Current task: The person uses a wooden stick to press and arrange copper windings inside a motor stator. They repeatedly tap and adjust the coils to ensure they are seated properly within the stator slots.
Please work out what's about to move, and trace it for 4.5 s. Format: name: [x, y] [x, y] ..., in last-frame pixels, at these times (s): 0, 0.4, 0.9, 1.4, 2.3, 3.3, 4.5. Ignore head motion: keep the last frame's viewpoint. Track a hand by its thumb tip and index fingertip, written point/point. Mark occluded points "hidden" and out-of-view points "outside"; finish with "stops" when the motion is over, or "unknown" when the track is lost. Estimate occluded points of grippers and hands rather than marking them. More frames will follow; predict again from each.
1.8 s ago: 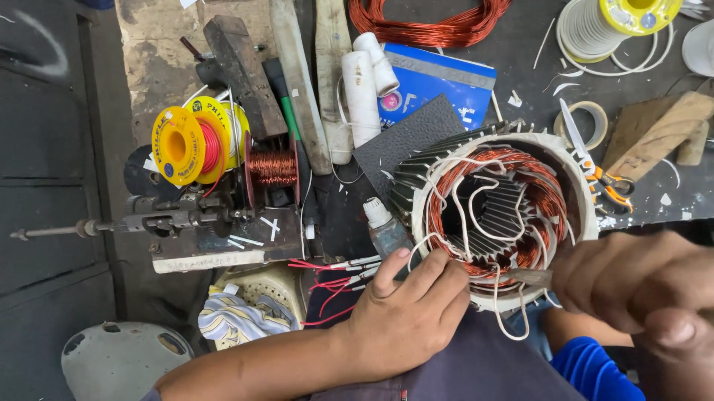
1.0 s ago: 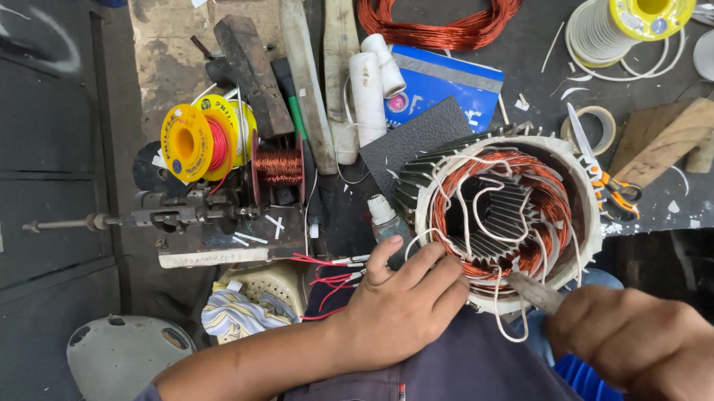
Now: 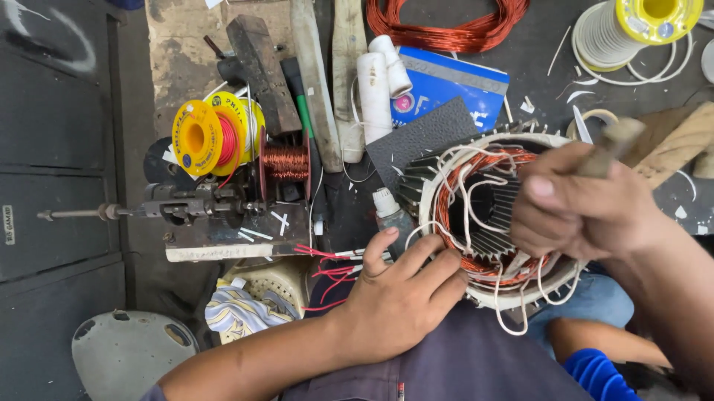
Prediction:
motor stator with copper windings: [502, 218] [498, 211] [503, 208] [496, 207] [500, 204] [500, 188] [498, 189]
wooden stick tool: [575, 189] [583, 184] [604, 183] [598, 302] [594, 246] [563, 199] [566, 237]
black textured mat: [419, 143] [419, 143] [419, 143] [419, 143] [439, 127] [456, 110] [456, 110]
left hand: [450, 271]/[454, 279] [448, 269]/[448, 278] [450, 269]/[451, 277] [445, 262]/[447, 274] [437, 252]/[435, 265] [468, 250]/[458, 256] [462, 254]/[449, 262]
right hand: [537, 191]/[576, 214] [556, 181]/[582, 206] [573, 180]/[597, 214] [563, 321]/[585, 323] [665, 254]/[682, 257] [608, 192]/[611, 212] [602, 244]/[607, 270]

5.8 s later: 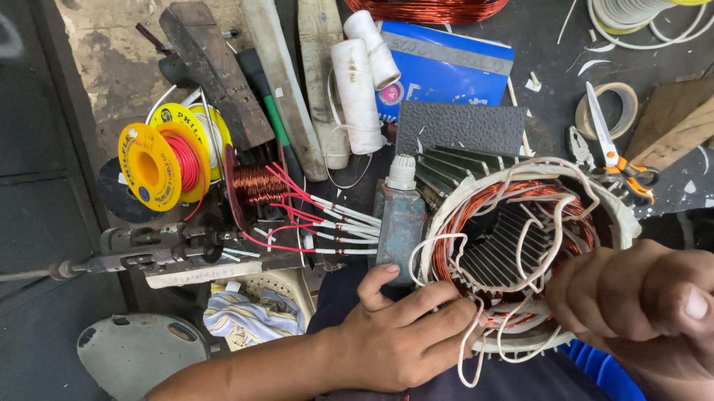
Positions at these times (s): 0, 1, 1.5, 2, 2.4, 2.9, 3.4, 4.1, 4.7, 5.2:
motor stator with copper windings: [518, 244] [522, 250] [517, 247] [526, 258] [533, 284] [533, 297] [566, 331] [543, 299] [558, 327] [593, 357]
wooden stick tool: [614, 306] hidden hidden [618, 348] outside outside outside outside outside outside
black textured mat: [460, 130] [460, 130] [460, 130] [460, 130] [449, 151] [434, 166] [419, 209] stops
left hand: [478, 330]/[460, 334] [461, 336]/[460, 318] [453, 337]/[467, 318] [454, 366]/[432, 339] [457, 367]/[436, 329] [475, 373]/[448, 347] [472, 380]/[482, 383] [450, 360]/[476, 348] [484, 377]/[467, 367] outside

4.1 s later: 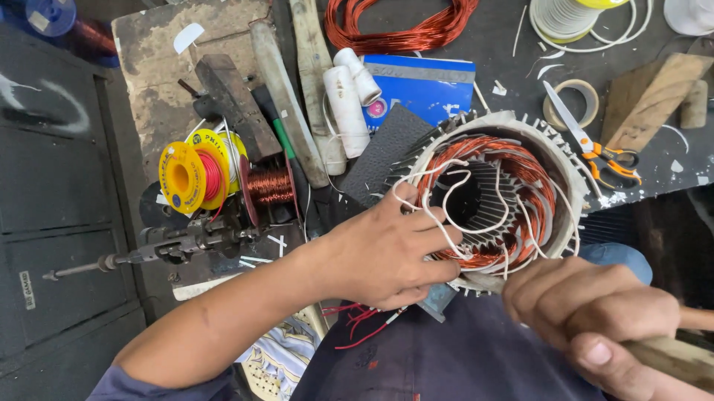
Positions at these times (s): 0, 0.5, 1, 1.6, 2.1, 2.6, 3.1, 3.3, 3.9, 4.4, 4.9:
motor stator with copper windings: [489, 203] [482, 194] [505, 203] [507, 218] [528, 234] [519, 229] [504, 220] [504, 218] [511, 217] [517, 222] [491, 207]
wooden stick tool: [625, 343] [525, 314] [559, 326] [603, 341] [582, 327] [546, 316] [501, 322] [517, 326] [580, 334] [588, 351] [489, 344]
black textured mat: [385, 156] [385, 156] [385, 156] [385, 156] [385, 156] [385, 156] [385, 156] [385, 156] [385, 156] [385, 156] [384, 175]
left hand: [429, 286]/[447, 266] [439, 258]/[429, 262] [447, 309]/[420, 268] [418, 269]/[409, 278] [458, 262]/[468, 255] [451, 281]/[444, 274] [439, 244]/[452, 231] [410, 245]/[435, 240] [439, 231]/[434, 243] [402, 296]/[392, 253] [409, 306]/[397, 240]
right hand: [587, 351]/[603, 353] [526, 353]/[552, 364] unknown

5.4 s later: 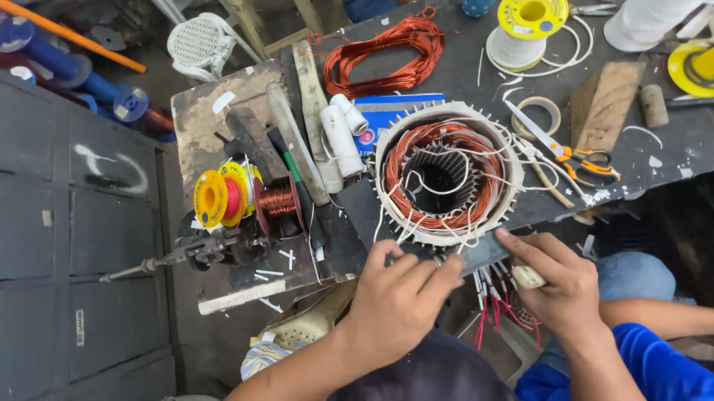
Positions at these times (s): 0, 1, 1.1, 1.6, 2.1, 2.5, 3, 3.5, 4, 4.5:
motor stator with copper windings: [446, 178] [432, 173] [434, 166] [452, 175] [453, 176] [449, 167] [439, 156] [434, 154] [430, 150] [429, 147]
wooden stick tool: [531, 276] [556, 254] [560, 251] [572, 216] [559, 247] [559, 241] [501, 136] [491, 103] [462, 107] [493, 135]
left hand: [457, 276]/[454, 257] [391, 259]/[394, 223] [402, 254]/[397, 220] [401, 237]/[383, 204] [461, 231]/[456, 227] [463, 234]/[467, 206] [454, 228]/[466, 209] [460, 225]/[469, 216] [444, 230]/[444, 239] [434, 209]/[434, 213]
right hand: [526, 258]/[501, 233] [539, 251]/[512, 220] [558, 260]/[511, 217] [535, 227]/[531, 190] [514, 263]/[519, 227] [515, 260]/[518, 223] [527, 107]/[547, 146] [469, 100]/[501, 122] [428, 128]/[471, 135] [457, 136]/[489, 162]

